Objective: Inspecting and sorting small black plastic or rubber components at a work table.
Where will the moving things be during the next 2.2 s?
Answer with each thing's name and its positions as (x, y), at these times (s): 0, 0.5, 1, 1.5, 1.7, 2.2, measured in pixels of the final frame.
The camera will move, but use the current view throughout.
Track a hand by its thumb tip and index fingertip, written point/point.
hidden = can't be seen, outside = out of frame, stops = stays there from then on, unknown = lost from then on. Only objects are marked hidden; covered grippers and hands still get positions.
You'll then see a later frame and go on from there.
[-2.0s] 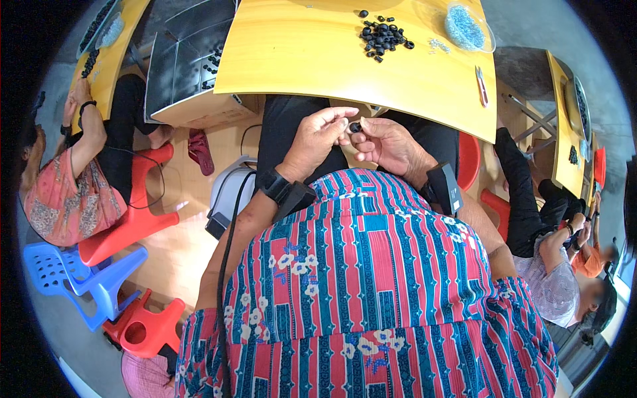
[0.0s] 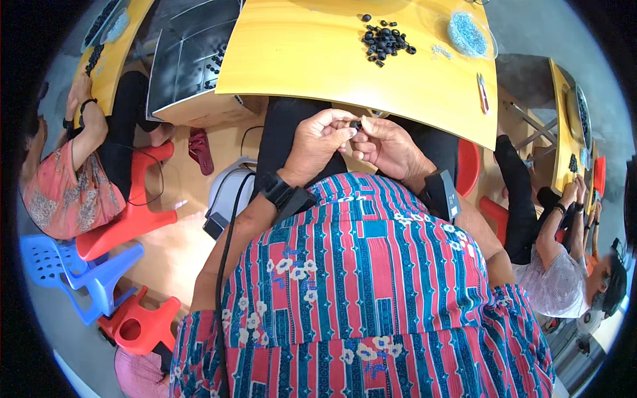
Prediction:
right hand: (366, 115)/(355, 129) (366, 116)/(355, 132) (367, 118)/(353, 132) (357, 128)/(347, 131) (354, 134)/(347, 133) (343, 132)/(334, 132)

